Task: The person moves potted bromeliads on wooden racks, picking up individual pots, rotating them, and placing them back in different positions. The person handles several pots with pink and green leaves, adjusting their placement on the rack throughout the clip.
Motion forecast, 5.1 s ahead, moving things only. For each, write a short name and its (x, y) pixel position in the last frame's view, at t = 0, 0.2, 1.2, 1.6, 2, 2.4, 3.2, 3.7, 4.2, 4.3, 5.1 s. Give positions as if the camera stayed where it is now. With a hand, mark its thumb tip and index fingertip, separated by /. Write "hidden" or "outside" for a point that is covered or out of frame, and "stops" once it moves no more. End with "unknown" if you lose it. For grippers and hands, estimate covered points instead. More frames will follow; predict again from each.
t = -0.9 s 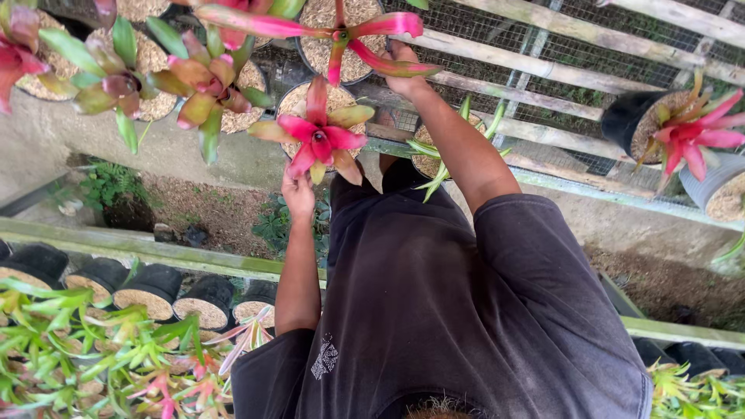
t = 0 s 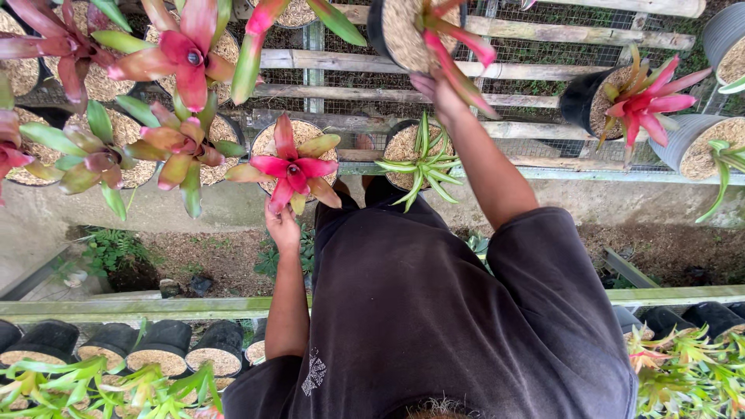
potted broad-leaved pink bromeliad: (293, 161) (292, 161) (301, 160) (309, 163) (312, 165) (324, 140) (318, 83) (321, 89) (322, 89) (323, 87) (319, 66)
potted narrow-leaved red bromeliad: (421, 26) (403, 9) outside stops
left hand: (281, 196)/(267, 184) (281, 198)/(266, 186) (287, 197)/(274, 186) (293, 199)/(282, 189) (298, 200)/(285, 188) (307, 182)/(291, 165) (297, 130)/(278, 101) (299, 122)/(281, 100) (300, 123)/(282, 101) (301, 125)/(282, 101) (301, 113)/(279, 85)
right hand: (432, 62)/(427, 53) (410, 36)/(406, 32) (392, 39)/(390, 40) (364, 98)/(354, 79) (369, 99)/(358, 82) (360, 94)/(361, 94) (346, 17)/(343, 20) outside outside outside (352, 26)/(353, 23)

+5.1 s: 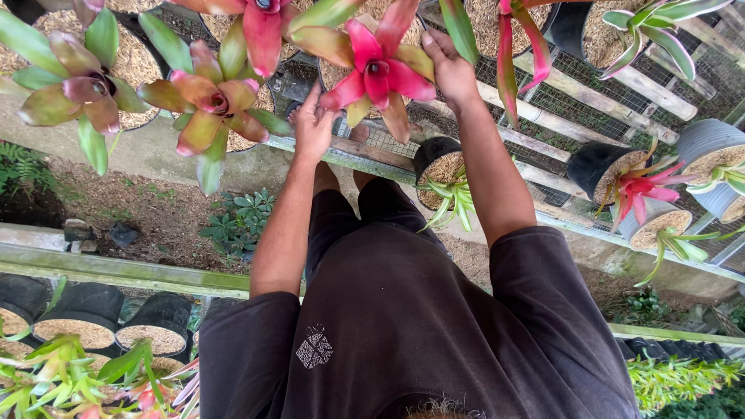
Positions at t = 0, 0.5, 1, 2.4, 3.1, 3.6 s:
potted broad-leaved pink bromeliad: (375, 58) (387, 56) (416, 47) (314, 90) (286, 83) (324, 84)
left hand: (340, 102)/(323, 62) (352, 95)/(336, 68) (328, 91)/(325, 73) (296, 136)/(290, 122) (277, 140)/(272, 126) (311, 131)/(307, 114)
right hand: (426, 31)/(422, 25) (436, 30)/(433, 28) (454, 34)/(444, 37) (405, 89)/(402, 68) (396, 78)/(392, 69) (400, 72)/(400, 63)

